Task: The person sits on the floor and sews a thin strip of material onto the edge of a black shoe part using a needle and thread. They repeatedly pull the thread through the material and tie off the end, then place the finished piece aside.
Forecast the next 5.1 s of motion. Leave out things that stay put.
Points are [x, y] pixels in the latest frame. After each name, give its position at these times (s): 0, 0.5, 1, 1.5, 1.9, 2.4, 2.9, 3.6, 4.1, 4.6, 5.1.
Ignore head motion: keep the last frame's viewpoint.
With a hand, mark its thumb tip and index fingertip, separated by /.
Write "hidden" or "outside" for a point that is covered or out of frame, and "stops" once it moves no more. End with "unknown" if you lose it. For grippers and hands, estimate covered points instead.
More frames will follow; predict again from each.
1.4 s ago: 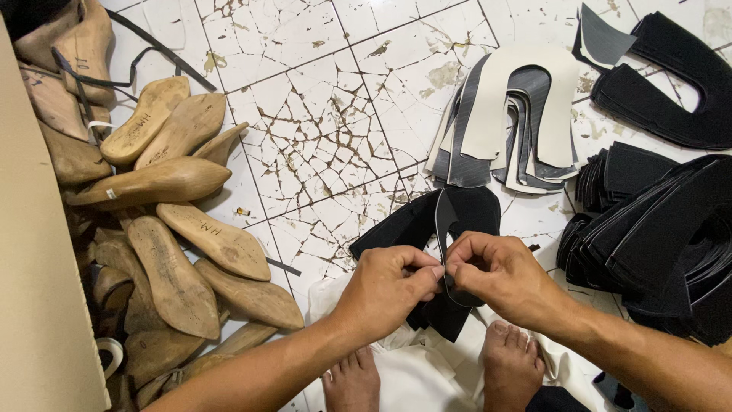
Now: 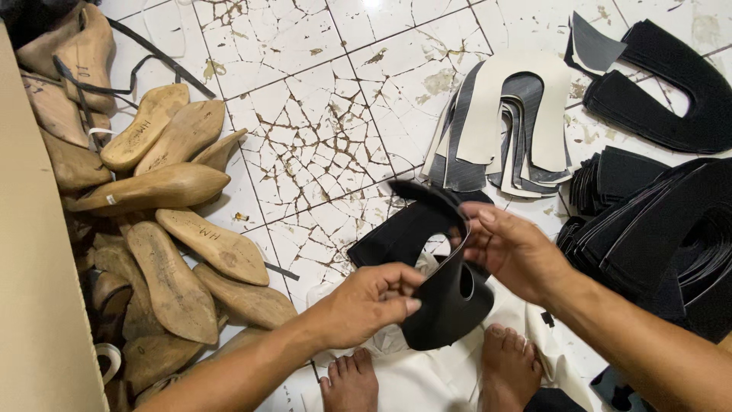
black leather shoe upper: [448, 286] [440, 262] [413, 282] [429, 276] [428, 272] [426, 279] [418, 285] [420, 289] [420, 292] [426, 295] [425, 296]
left hand: [416, 307]/[430, 293] [407, 306]/[424, 274] [414, 253]/[424, 242] [439, 260]/[442, 241] [434, 264]/[434, 255] [433, 274]/[429, 264] [423, 277]/[419, 268] [429, 278]/[422, 268] stops
right hand: [483, 214]/[460, 209] [460, 252]/[458, 249] [444, 271]/[448, 277] [450, 277]/[449, 270] [453, 269]/[444, 278] [452, 280]/[441, 283] [448, 283]/[438, 288] [448, 284]/[440, 292] [451, 282]/[441, 290] stops

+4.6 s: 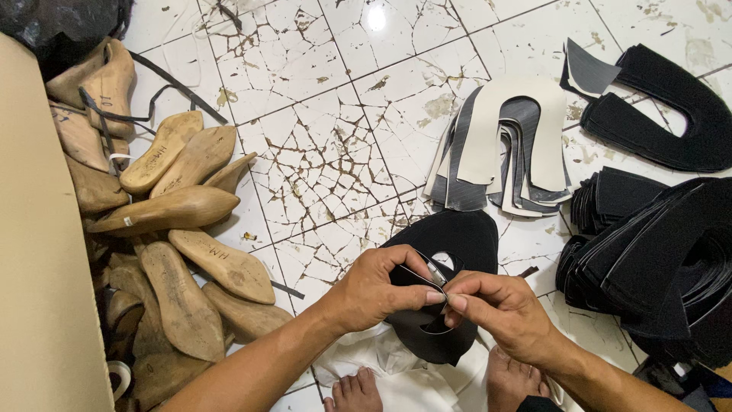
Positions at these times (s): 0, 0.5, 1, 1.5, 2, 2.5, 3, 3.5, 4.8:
left hand: [435, 296]/[428, 286] [435, 297]/[428, 287] [436, 297]/[432, 282] [436, 295]/[437, 282] [440, 295]/[440, 284] [439, 292]/[439, 281] [437, 283]/[431, 274] [432, 294]/[431, 272] [438, 289]/[434, 270]

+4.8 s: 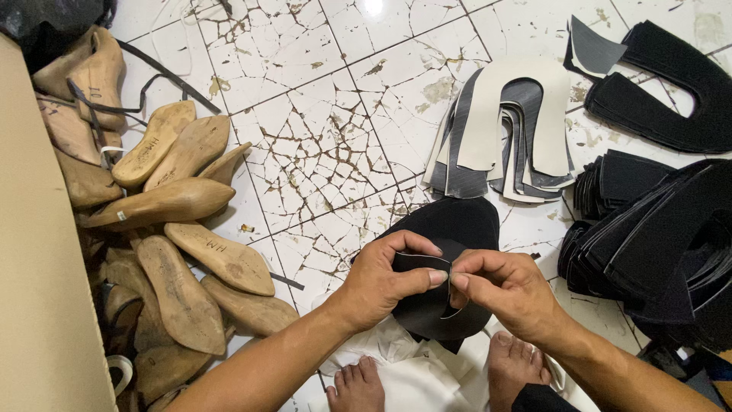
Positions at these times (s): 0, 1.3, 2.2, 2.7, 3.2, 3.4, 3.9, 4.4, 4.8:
left hand: [438, 278]/[435, 258] [439, 288]/[439, 272] [430, 282]/[432, 263] [428, 283]/[431, 264] [429, 287]/[431, 268] [429, 286]/[432, 269] [430, 286]/[432, 268] [430, 289]/[434, 272] [431, 293]/[434, 276]

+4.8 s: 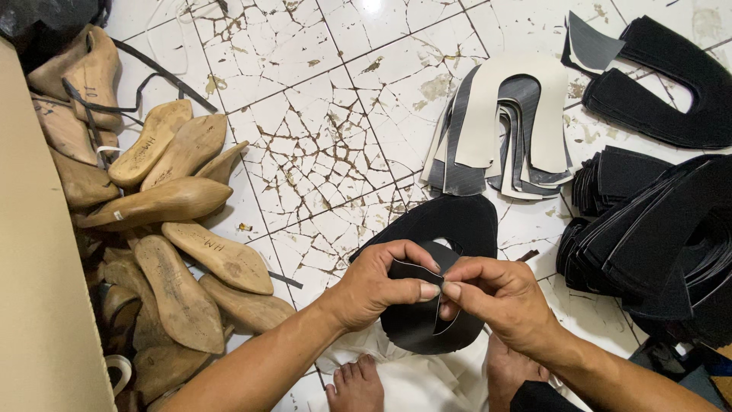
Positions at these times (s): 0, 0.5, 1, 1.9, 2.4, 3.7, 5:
black leather shoe upper: [428, 307] [431, 301] [429, 305] [427, 304] [425, 307] [443, 289] [442, 291]
left hand: [429, 291]/[432, 273] [429, 284]/[434, 268] [429, 286]/[432, 271] [430, 285]/[431, 271] [431, 291]/[432, 277] [436, 280]/[432, 275] [434, 287]/[426, 287]
right hand: [453, 289]/[444, 288] [454, 287]/[445, 286] [453, 288]/[443, 289] [449, 287]/[444, 290] [452, 295]/[451, 301] [453, 276]/[451, 282] [452, 290]/[448, 294]

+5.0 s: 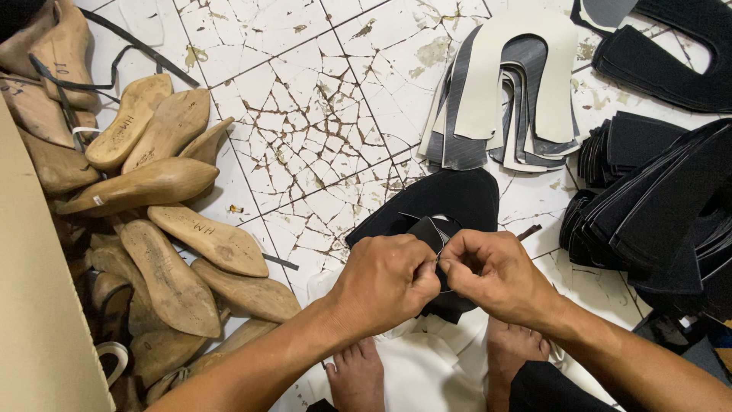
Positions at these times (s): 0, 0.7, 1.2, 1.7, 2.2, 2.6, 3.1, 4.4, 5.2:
black leather shoe upper: [441, 270] [441, 273] [444, 284] [441, 290] [440, 293] [439, 284] [437, 283] [440, 290] [434, 282]
right hand: [451, 268]/[447, 273] [447, 276]/[449, 279] [451, 271]/[450, 276] [450, 274]/[448, 278] [449, 277]/[449, 282] [447, 268]/[442, 268] [442, 267]/[446, 263] [448, 268]/[447, 272] [443, 263]/[443, 259]

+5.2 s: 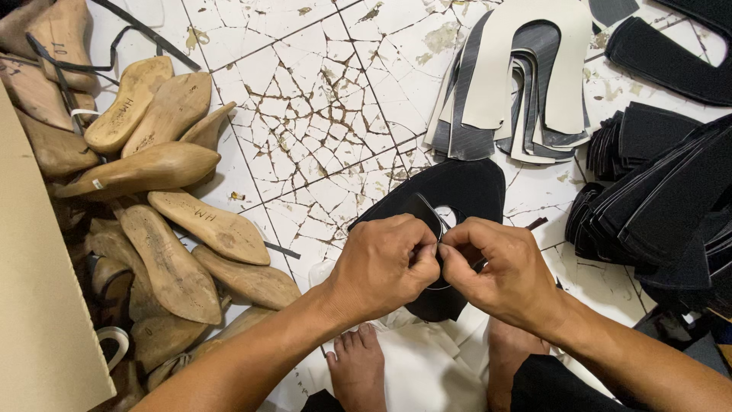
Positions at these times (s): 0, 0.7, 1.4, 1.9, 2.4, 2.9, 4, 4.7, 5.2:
black leather shoe upper: [438, 272] [440, 273] [442, 274] [438, 255] [441, 255] [441, 255] [440, 247] [447, 268] [444, 256]

